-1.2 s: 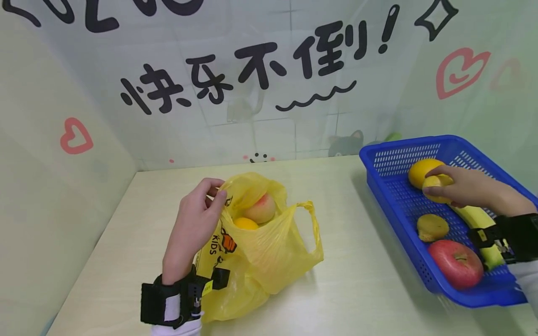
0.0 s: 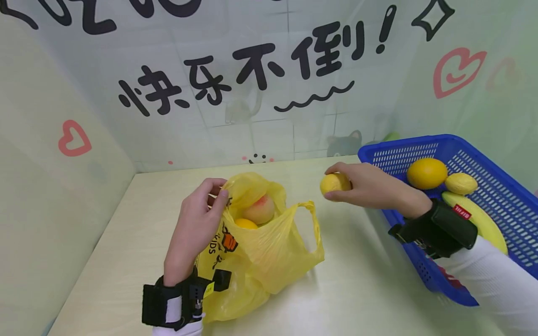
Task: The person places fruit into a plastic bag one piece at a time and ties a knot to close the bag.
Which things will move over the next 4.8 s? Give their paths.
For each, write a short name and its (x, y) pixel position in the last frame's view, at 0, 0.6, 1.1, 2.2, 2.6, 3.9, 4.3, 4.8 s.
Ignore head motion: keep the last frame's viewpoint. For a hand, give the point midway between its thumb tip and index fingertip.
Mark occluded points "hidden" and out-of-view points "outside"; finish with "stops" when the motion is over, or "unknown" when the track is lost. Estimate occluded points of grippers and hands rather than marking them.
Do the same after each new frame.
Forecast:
yellow lemon: (335, 186) (300, 212) (269, 230) hidden hidden hidden hidden hidden
right hand: (320, 186) (285, 213) (263, 230) (231, 251) (223, 239) (333, 189) (396, 186) (404, 209)

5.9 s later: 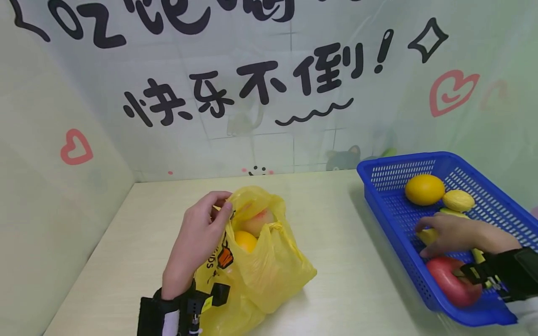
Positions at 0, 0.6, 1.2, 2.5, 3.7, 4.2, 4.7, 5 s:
small yellow pear: (429, 239) (427, 246) (428, 242) (392, 195) (302, 212) (277, 233) (254, 244) (250, 247)
right hand: (408, 241) (407, 245) (407, 237) (375, 191) (291, 208) (267, 231) (249, 241) (244, 243)

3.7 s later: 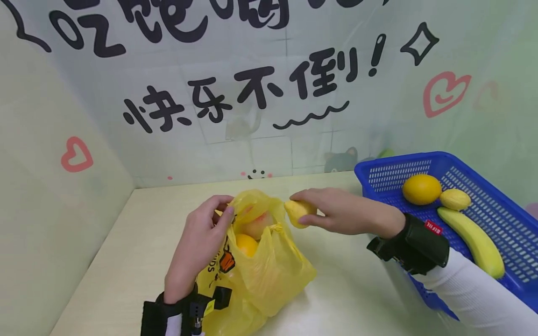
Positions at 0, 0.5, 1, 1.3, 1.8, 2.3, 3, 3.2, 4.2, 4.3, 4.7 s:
yellow plastic bag: (254, 267) (253, 269) (250, 270) (249, 270) (248, 271) (245, 270) stops
small yellow pear: (299, 213) (276, 234) (254, 245) (250, 249) hidden hidden hidden hidden hidden hidden hidden
left hand: (233, 204) (234, 204) (234, 204) (234, 204) (234, 204) (232, 203) (222, 204) (220, 204) (210, 205) stops
right hand: (289, 210) (266, 233) (248, 243) (244, 246) (239, 258) (232, 265) (226, 262) (228, 263) (329, 174) (344, 165) (385, 171)

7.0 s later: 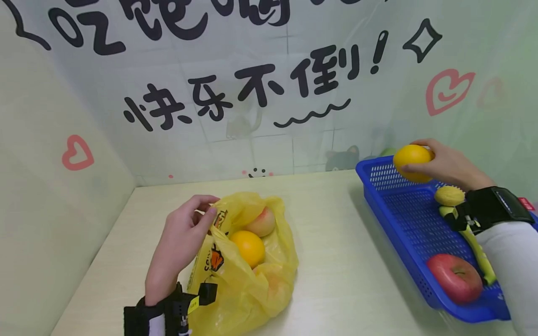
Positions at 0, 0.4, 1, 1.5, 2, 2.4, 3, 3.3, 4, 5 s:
orange: (414, 163) (380, 160) (319, 179) (278, 207) (264, 222) (257, 223) (251, 234) (249, 239) (249, 244) (256, 245)
right hand: (398, 157) (367, 154) (307, 176) (269, 206) (257, 220) (253, 222) (247, 233) (243, 241) (240, 242) (286, 205)

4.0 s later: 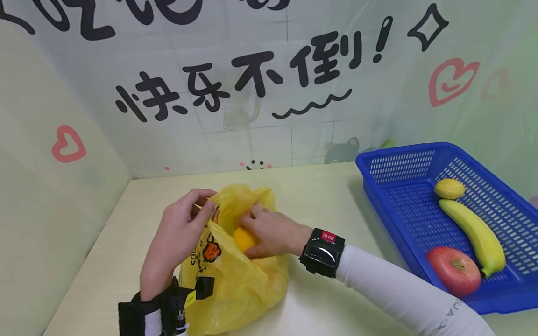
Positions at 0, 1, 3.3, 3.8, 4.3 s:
right hand: (238, 237) (285, 199) unknown

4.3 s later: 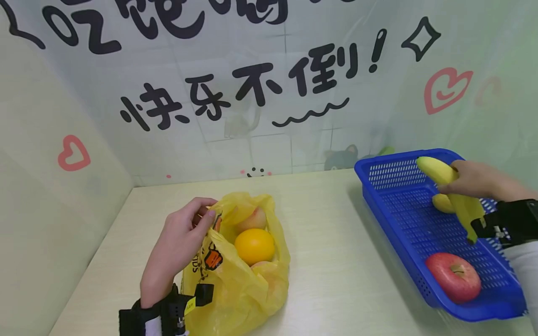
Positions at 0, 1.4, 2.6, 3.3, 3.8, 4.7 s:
banana: hidden (345, 196) (276, 233) (249, 241) (240, 245) (235, 247)

